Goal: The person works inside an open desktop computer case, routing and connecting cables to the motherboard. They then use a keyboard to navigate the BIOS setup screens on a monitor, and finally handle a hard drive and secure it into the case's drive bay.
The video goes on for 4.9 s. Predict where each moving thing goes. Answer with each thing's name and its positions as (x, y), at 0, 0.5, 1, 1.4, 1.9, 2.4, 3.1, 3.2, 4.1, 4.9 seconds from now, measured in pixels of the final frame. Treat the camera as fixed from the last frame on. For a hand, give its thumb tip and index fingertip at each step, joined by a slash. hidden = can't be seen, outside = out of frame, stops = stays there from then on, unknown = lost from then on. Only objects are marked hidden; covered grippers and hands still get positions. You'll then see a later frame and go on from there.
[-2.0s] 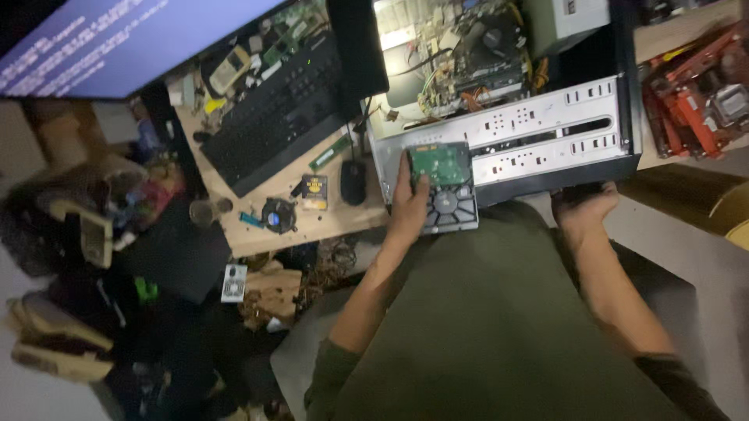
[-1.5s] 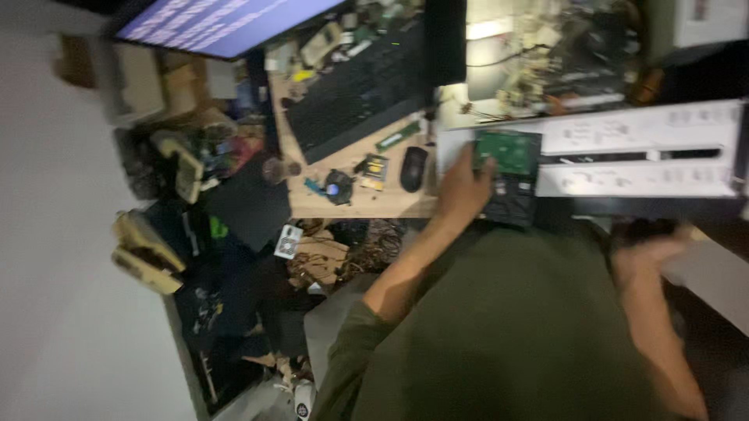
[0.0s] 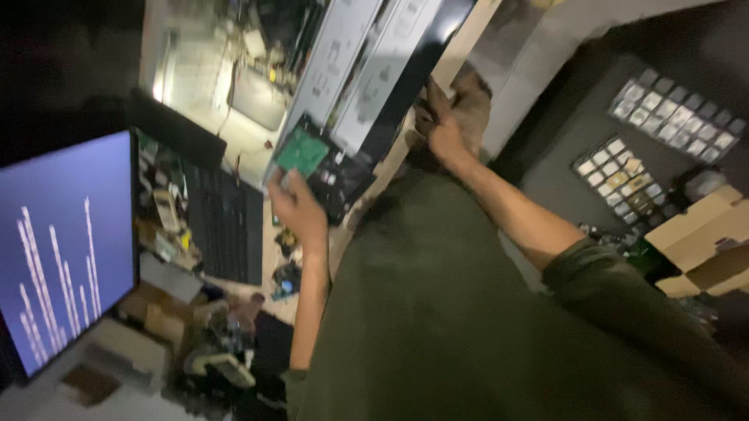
hard drive with green circuit board: (321, 167) (328, 164) (338, 123) (335, 149) (326, 161) (294, 185) (290, 175) (290, 170) (314, 156) (326, 183)
black SATA data cable: hidden hidden hidden hidden outside (231, 5) outside (287, 1) (245, 24) (241, 135)
left hand: (292, 170)/(284, 167) (296, 168)/(288, 162) (314, 132)/(299, 138) (307, 168)/(320, 161) (300, 178)/(309, 173) (267, 207)/(277, 188) (260, 190)/(278, 180) (259, 184)/(278, 176) (285, 170)/(295, 163) (299, 194)/(314, 188)
right hand: (420, 123)/(428, 71) (414, 161)/(412, 115) (467, 63)/(455, 25) (262, 50)/(258, 51) (255, 17)/(254, 22) (234, 40)/(233, 54) (353, 93)/(364, 106) (294, 85)/(299, 85) (287, 115)/(285, 106) (437, 138)/(431, 129)

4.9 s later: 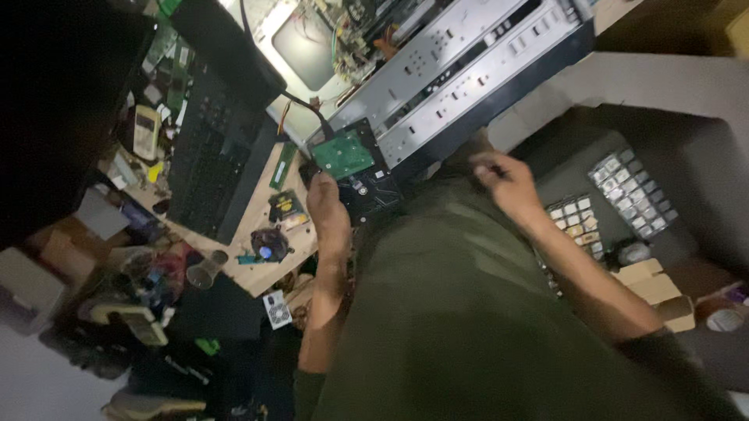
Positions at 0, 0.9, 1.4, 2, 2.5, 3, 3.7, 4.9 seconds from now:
hard drive with green circuit board: (355, 173) (418, 228) (401, 190) (400, 170) (408, 159) (418, 145) (423, 144) (417, 131)
black SATA data cable: (289, 97) (323, 130) (309, 77) (340, 35) (371, 23) outside outside outside
multicolored SATA power cable: (284, 115) (284, 115) (341, 21) (377, 43) (371, 36) (366, 36) (379, 31) (376, 21)
left hand: (325, 176)/(338, 174) (382, 246)/(398, 228) (358, 196)/(374, 191) (357, 169)/(376, 159) (368, 156)/(380, 161) (383, 136)/(384, 147) (386, 133)/(390, 144) (384, 122)/(390, 136)
right hand: (478, 168)/(474, 157) (318, 140)/(285, 108) (382, 34)/(369, 40) (422, 45)/(400, 53) (409, 70)/(394, 70) (403, 72)/(386, 64) (417, 78)/(410, 70) (414, 68)/(410, 57)

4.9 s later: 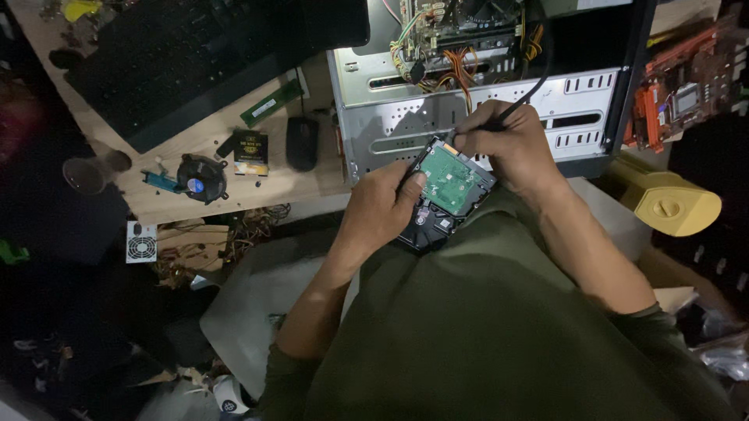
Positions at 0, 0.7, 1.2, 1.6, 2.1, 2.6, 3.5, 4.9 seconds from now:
black SATA data cable: (542, 77) (547, 72) (537, 51) (545, 54) (552, 56) (557, 55) (567, 64) hidden
multicolored SATA power cable: (466, 94) (468, 92) (448, 78) (447, 83) (457, 79) (466, 80) (458, 85) (443, 85)
left hand: (424, 173)/(412, 181) (422, 168)/(414, 172) (418, 165)/(417, 155) (423, 165)/(418, 162) (424, 167)/(417, 165) (424, 166)/(416, 169) (428, 171)/(413, 175) (405, 166)/(399, 167)
right hand: (463, 141)/(465, 131) (472, 138)/(466, 124) (481, 112)/(474, 96) (483, 114)/(475, 102) (486, 112)/(476, 99) (468, 128)/(462, 117) (473, 136)/(469, 125) (460, 147)/(457, 135)

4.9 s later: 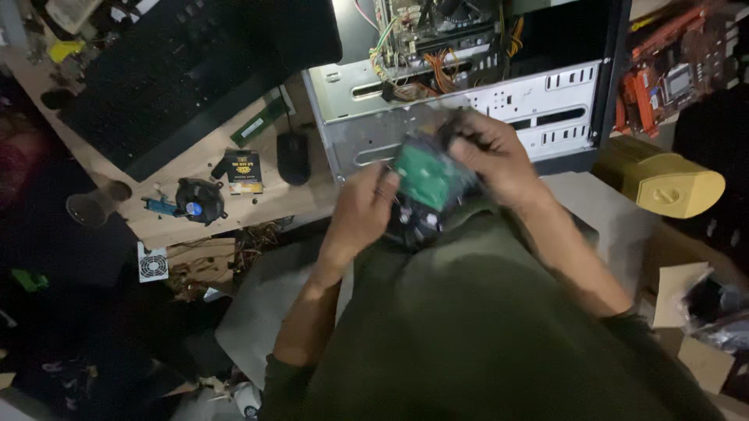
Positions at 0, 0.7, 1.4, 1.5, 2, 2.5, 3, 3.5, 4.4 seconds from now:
hard drive with green circuit board: (426, 189) (383, 129) (380, 140) stops
black SATA data cable: hidden (345, 33) (345, 51) stops
multicolored SATA power cable: (423, 90) (399, 74) hidden hidden hidden hidden hidden hidden hidden
left hand: (391, 174)/(387, 174) (363, 132)/(347, 128) (358, 160)/(331, 139) (353, 169)/(333, 146) (332, 179)/(316, 151) (333, 162)/(314, 135) (345, 163)/(329, 136) (343, 160)/(316, 133) (328, 160)/(318, 143)
right hand: (444, 150)/(441, 138) (413, 137)/(411, 79) (444, 176)/(446, 142) (472, 202)/(471, 185) (398, 209)/(427, 173) (389, 188)/(420, 155) (412, 183)/(419, 158) (567, 132)/(582, 107) (572, 124)/(595, 99)

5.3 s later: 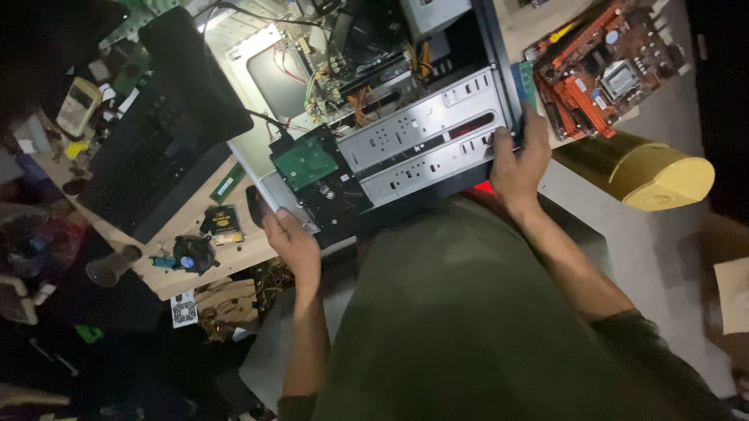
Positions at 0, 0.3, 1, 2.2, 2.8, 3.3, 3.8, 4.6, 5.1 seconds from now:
left hand: (281, 211)/(275, 199) (281, 211)/(270, 196) (282, 210)/(276, 199) (284, 202)/(275, 188) (286, 200)/(273, 185) (286, 200)/(276, 186) (286, 200)/(277, 185) (287, 201)/(277, 186) (260, 181)/(241, 172)
right hand: (504, 131)/(523, 102) (503, 130)/(522, 100) (507, 130)/(524, 99) (512, 120)/(526, 90) stops

